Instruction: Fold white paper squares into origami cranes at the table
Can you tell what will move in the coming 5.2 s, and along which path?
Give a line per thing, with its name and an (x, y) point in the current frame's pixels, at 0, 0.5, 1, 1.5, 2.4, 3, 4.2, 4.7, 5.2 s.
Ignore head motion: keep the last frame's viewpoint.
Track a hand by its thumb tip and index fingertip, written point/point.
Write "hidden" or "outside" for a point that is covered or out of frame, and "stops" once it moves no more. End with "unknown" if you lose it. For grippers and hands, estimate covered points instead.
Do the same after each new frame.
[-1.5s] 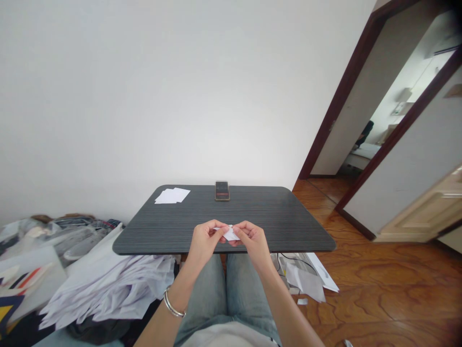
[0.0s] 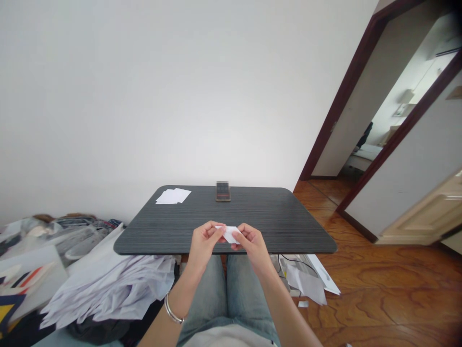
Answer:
right hand: (233, 231)/(236, 238) (236, 230)/(237, 238) (234, 234)/(236, 240) (233, 234)/(235, 241) (233, 232)/(235, 239) (234, 233)/(235, 240) (237, 230)/(240, 229) (232, 233)/(233, 240) (231, 233)/(235, 240)

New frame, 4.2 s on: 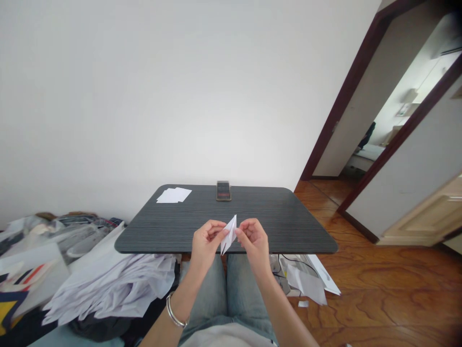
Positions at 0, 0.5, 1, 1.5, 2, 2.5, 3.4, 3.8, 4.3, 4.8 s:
left hand: (230, 230)/(226, 227) (230, 229)/(225, 225) (231, 229)/(225, 224) (231, 229)/(227, 225) (233, 232)/(232, 233) (232, 229)/(230, 236) (239, 235)/(230, 240) stops
right hand: (237, 229)/(240, 228) (232, 232)/(233, 239) (231, 232)/(235, 239) (234, 229)/(235, 236) (235, 227)/(236, 234) (231, 233)/(234, 240) (235, 228)/(236, 232) (237, 226)/(238, 235) (239, 225)/(240, 234) (240, 224)/(241, 232)

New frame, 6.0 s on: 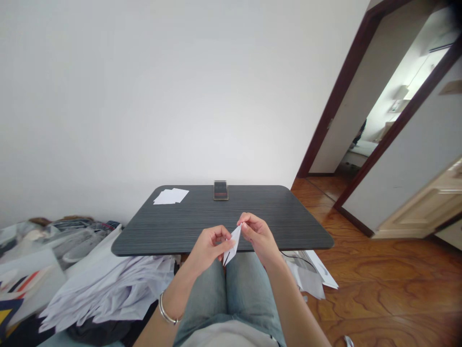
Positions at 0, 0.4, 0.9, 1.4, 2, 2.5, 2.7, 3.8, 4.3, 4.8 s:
folded white origami paper: (232, 244) (233, 246) (232, 245) (233, 245) (231, 239) (233, 240) (232, 241) (227, 234) stops
left hand: (238, 241)/(230, 244) (239, 243)/(231, 245) (237, 240)/(229, 244) (238, 241)/(230, 243) (237, 237)/(229, 241) (239, 237)/(234, 240) (237, 234)/(232, 240) (229, 226)/(226, 235) (229, 226)/(224, 235) (227, 221)/(226, 223)
right hand: (241, 223)/(238, 227) (243, 223)/(242, 231) (242, 224)/(238, 228) (243, 224)/(241, 230) (240, 224)/(238, 228) (240, 222)/(243, 231) (237, 224)/(237, 230) (230, 234)/(232, 240) stops

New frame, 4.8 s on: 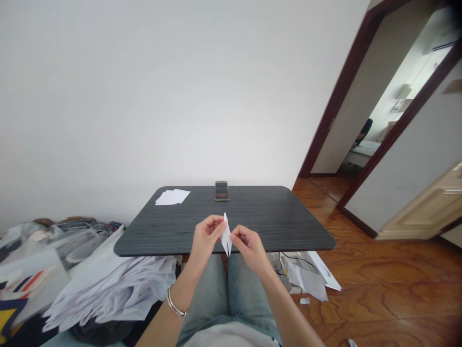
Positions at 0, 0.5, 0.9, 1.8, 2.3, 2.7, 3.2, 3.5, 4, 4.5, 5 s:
left hand: (227, 222)/(227, 224) (228, 224)/(225, 230) (229, 225)/(228, 222) (226, 228)/(225, 227) (227, 229)/(226, 230) (231, 232)/(227, 229) (230, 233)/(226, 224) (225, 231)/(225, 223) (226, 238)/(228, 222) (226, 226)/(223, 230) (222, 222)/(220, 230)
right hand: (231, 236)/(233, 244) (230, 234)/(234, 242) (231, 233)/(234, 241) (234, 228)/(232, 229) (231, 234)/(234, 228) (232, 234)/(235, 226) (232, 235)/(238, 232) (234, 233)/(237, 230) (235, 230)/(238, 230) (232, 232)/(232, 237) (229, 235)/(232, 233)

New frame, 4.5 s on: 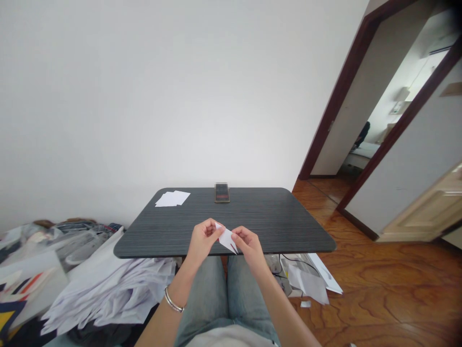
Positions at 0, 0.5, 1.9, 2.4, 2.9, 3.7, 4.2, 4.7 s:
folded white origami paper: (227, 238) (227, 235) (226, 228) (227, 234) (230, 238) stops
left hand: (227, 228)/(224, 231) (223, 223)/(221, 231) (230, 231)/(228, 231) (227, 232)/(223, 229) (229, 234)/(227, 234) (228, 237)/(230, 239) (229, 235)/(230, 236) (229, 233)/(226, 235)

